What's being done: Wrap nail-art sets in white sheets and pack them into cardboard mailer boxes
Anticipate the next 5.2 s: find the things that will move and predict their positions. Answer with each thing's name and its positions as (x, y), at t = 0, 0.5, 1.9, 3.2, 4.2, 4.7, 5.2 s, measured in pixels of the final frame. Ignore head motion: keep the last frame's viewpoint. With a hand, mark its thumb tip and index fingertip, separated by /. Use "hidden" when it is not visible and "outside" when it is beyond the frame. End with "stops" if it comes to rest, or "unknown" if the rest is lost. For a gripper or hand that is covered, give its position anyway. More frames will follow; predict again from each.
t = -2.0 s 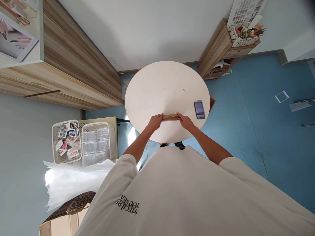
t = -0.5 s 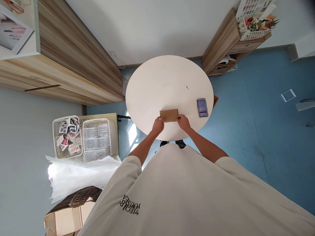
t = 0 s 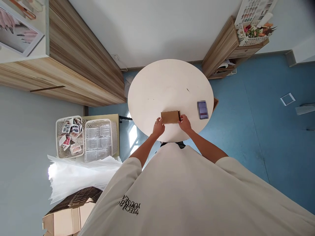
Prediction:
small brown cardboard mailer box: (170, 117) (170, 118) (237, 105) hidden hidden hidden hidden
left hand: (163, 126)/(164, 120) (164, 128)/(165, 120) (228, 113)/(231, 108) (196, 118)/(196, 111) (137, 153)/(132, 145) (127, 171)/(122, 164) (97, 162)/(96, 153)
right hand: (179, 121)/(179, 118) (177, 123)/(176, 120) (239, 116)/(238, 113) (209, 113)/(205, 111) (141, 141)/(137, 142) (129, 156)/(126, 158) (108, 149)/(106, 149)

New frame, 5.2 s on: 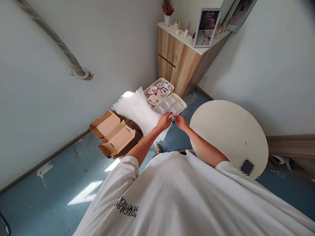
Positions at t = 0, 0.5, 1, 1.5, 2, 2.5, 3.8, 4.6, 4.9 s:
clear plastic hinged case: hidden (171, 100) (171, 100) (172, 100) (190, 113) (207, 132) (222, 146) (221, 146) (219, 146)
left hand: (170, 118)/(174, 114) (168, 106)/(169, 103) (170, 106)/(170, 101) (172, 105)/(171, 99) (187, 119)/(189, 111) (204, 137)/(206, 129) (221, 145)/(219, 142) (218, 148)/(217, 141) (216, 148)/(216, 142)
right hand: (175, 119)/(173, 117) (176, 108)/(173, 106) (173, 104)/(172, 100) (174, 100)/(175, 98) (193, 113)/(194, 114) (212, 134)/(211, 133) (225, 148)/(222, 146) (228, 147)/(224, 144) (226, 146)/(225, 143)

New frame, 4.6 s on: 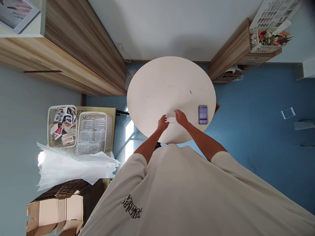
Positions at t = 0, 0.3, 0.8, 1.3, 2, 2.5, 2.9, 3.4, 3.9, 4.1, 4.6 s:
card of dark press-on nails: (69, 119) (69, 119) (69, 119) (69, 119) (69, 119) (68, 118) (68, 120) (73, 114) (129, 109) (152, 113) (175, 120)
left hand: (169, 123)/(166, 115) (168, 124)/(166, 117) (164, 121)/(164, 116) (121, 119)/(122, 112) (75, 132)/(74, 125) (75, 127)/(70, 121) (76, 127)/(70, 121) (71, 122)/(67, 118) (124, 114)/(125, 108) (147, 116)/(149, 112) (166, 126)/(165, 120)
right hand: (176, 114)/(173, 113) (175, 113)/(175, 109) (175, 114)/(172, 110) (134, 112)/(130, 112) (82, 122)/(79, 122) (75, 119)/(70, 117) (71, 119)/(69, 119) (75, 113)/(75, 113) (131, 108)/(131, 103) (154, 112)/(155, 112) (179, 122)/(178, 123)

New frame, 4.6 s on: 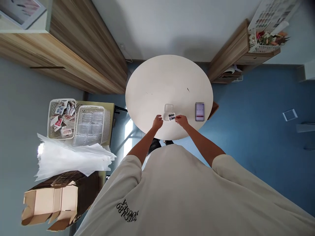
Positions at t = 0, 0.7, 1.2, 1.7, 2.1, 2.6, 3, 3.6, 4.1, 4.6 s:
left hand: (163, 122)/(162, 116) (163, 119)/(163, 115) (164, 114)/(163, 110) (164, 112)/(163, 107) (165, 105)/(164, 104) (164, 113)/(165, 111) (163, 122)/(166, 117) (163, 126)/(168, 119) (152, 123)/(154, 116) (118, 136)/(118, 126)
right hand: (175, 119)/(175, 119) (173, 120)/(171, 121) (173, 116)/(173, 113) (173, 111)/(173, 107) (172, 105)/(172, 104) (173, 111)/(172, 111) (173, 121)/(168, 119) (173, 125)/(168, 123) (167, 120)/(163, 118) (131, 132)/(129, 131)

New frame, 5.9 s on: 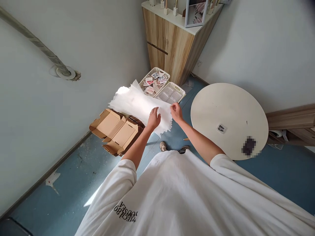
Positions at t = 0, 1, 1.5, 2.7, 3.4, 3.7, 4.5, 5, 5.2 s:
clear plastic hinged case: (222, 128) (222, 128) (222, 128) (222, 128) (220, 130) (213, 122) (221, 129) (219, 130) (221, 128)
card of dark press-on nails: (222, 128) (222, 128) (222, 128) (222, 128) (220, 130) (213, 122) (221, 129) (219, 130) (221, 128)
white foam wrapping sheet: (148, 108) (202, 107) (213, 114) (234, 114) (237, 116) (238, 118) (234, 116) stops
left hand: (159, 114)/(159, 107) (213, 116)/(214, 109) (214, 124)/(214, 119) (216, 128)/(218, 125) (219, 133)/(224, 126) (212, 125)/(215, 117) (217, 131)/(220, 125) (213, 128)/(217, 127) (213, 129)/(216, 128)
right hand: (171, 106)/(171, 106) (233, 120)/(233, 121) (230, 127)/(227, 125) (232, 133)/(231, 131) (229, 137)/(229, 131) (227, 136)/(229, 130) (223, 134)/(224, 128) (219, 135)/(222, 129) (221, 133)/(224, 127)

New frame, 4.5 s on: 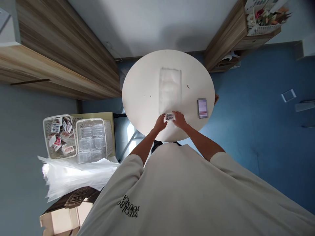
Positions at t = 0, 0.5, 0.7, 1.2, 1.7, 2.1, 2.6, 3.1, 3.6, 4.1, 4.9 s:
clear plastic hinged case: (169, 117) (168, 119) (169, 115) (169, 110) (169, 111) (169, 113) (169, 112) (169, 114) hidden hidden hidden
card of dark press-on nails: (169, 117) (168, 119) (169, 115) (169, 110) (169, 111) (169, 113) (169, 112) hidden hidden hidden hidden
white foam wrapping sheet: (170, 94) (170, 94) (170, 94) (170, 94) (169, 94) (169, 94) (169, 93) (169, 92) (169, 91) (165, 95) (167, 102)
left hand: (166, 122)/(166, 114) (161, 123)/(165, 117) (161, 124)/(165, 119) (162, 125)/(165, 120) (167, 117)/(167, 107) (167, 118)/(168, 109) (161, 110)/(162, 106) (166, 122)/(171, 115) (165, 118)/(170, 113) (168, 120)/(169, 116) (159, 121)/(159, 116)
right hand: (174, 120)/(172, 111) (172, 123)/(171, 114) (172, 120)/(171, 111) (173, 120)/(173, 115) (176, 125)/(175, 123) (177, 124)/(175, 124) (176, 116)/(175, 116) (175, 111)/(175, 112) (174, 119)/(170, 115) (173, 118)/(169, 115) (172, 117)/(170, 114)

